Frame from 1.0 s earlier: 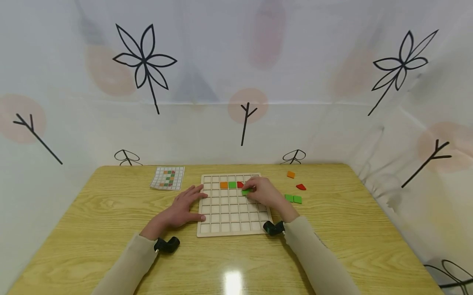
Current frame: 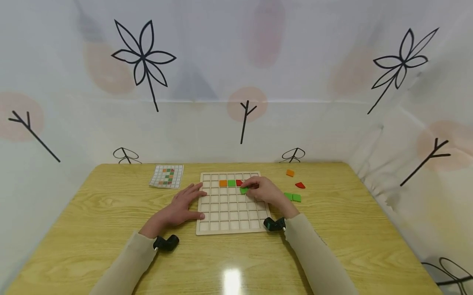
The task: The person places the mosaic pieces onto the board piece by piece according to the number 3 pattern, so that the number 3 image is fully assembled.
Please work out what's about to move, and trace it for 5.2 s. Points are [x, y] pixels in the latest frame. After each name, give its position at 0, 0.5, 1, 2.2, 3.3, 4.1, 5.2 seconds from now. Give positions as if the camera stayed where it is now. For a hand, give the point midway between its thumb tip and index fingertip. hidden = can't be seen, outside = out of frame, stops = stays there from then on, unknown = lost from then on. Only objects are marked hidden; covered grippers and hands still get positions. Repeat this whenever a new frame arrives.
right hand: [251, 191] [250, 192] [248, 192] [248, 192] [249, 190] [270, 186] [289, 209]

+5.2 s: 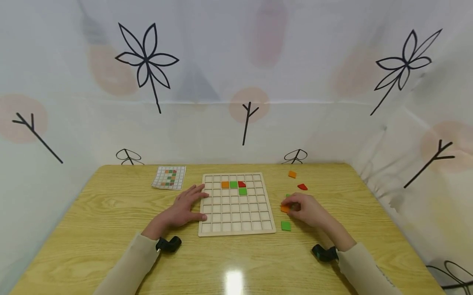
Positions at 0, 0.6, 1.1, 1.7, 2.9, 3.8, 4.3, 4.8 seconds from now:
orange square tile: [285, 209] [286, 209] [280, 204] [263, 198] [246, 199] stops
right hand: [292, 210] [293, 210] [286, 205] [269, 199] [252, 201] stops

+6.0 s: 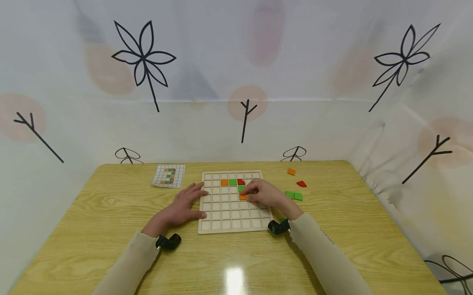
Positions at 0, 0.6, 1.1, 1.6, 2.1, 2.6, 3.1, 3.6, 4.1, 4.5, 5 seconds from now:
right hand: [250, 197] [251, 196] [256, 193] [274, 194] [289, 209] [293, 218] [292, 223] stops

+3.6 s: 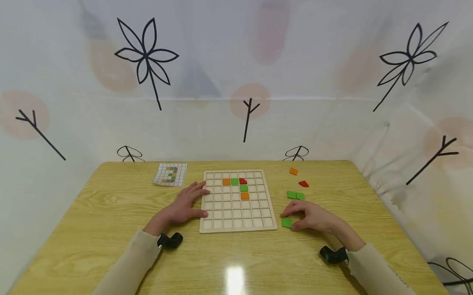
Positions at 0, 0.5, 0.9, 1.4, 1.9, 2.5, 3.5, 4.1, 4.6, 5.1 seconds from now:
green square tile: [287, 222] [286, 223] [287, 223] [287, 222] [289, 219] [287, 218] [288, 216] [289, 215] [283, 208] [267, 202]
right hand: [293, 224] [292, 225] [293, 227] [294, 224] [296, 222] [294, 221] [295, 218] [296, 216] [290, 210] [274, 203]

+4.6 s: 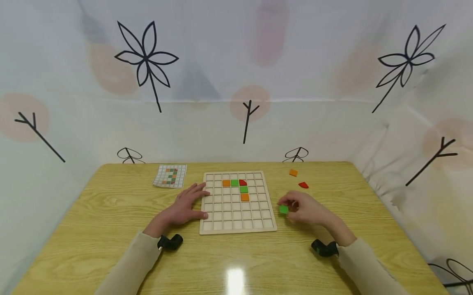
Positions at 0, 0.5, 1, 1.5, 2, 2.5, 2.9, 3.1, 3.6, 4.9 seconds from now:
green square tile: [283, 210] [267, 203] [253, 197] [240, 196] [239, 196] [238, 197] stops
right hand: [290, 211] [274, 205] [260, 198] [247, 197] [245, 197] [244, 197] [244, 198] [244, 199] [244, 198] [274, 188]

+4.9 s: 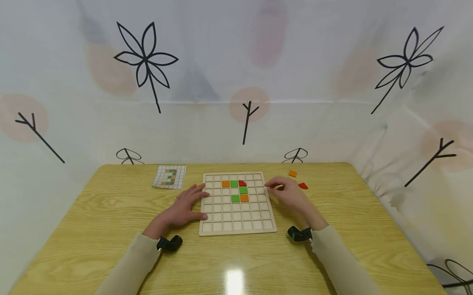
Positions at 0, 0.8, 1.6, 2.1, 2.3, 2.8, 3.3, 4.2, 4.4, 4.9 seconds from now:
green square tile: [299, 199] [299, 199] [300, 199] [298, 200] [298, 200] [298, 200] [296, 199] [271, 195] [261, 198] [247, 203]
right hand: [274, 189] [307, 199] [307, 200] [305, 201] [305, 202] [306, 203] [308, 200] [279, 197] [269, 200] [254, 205]

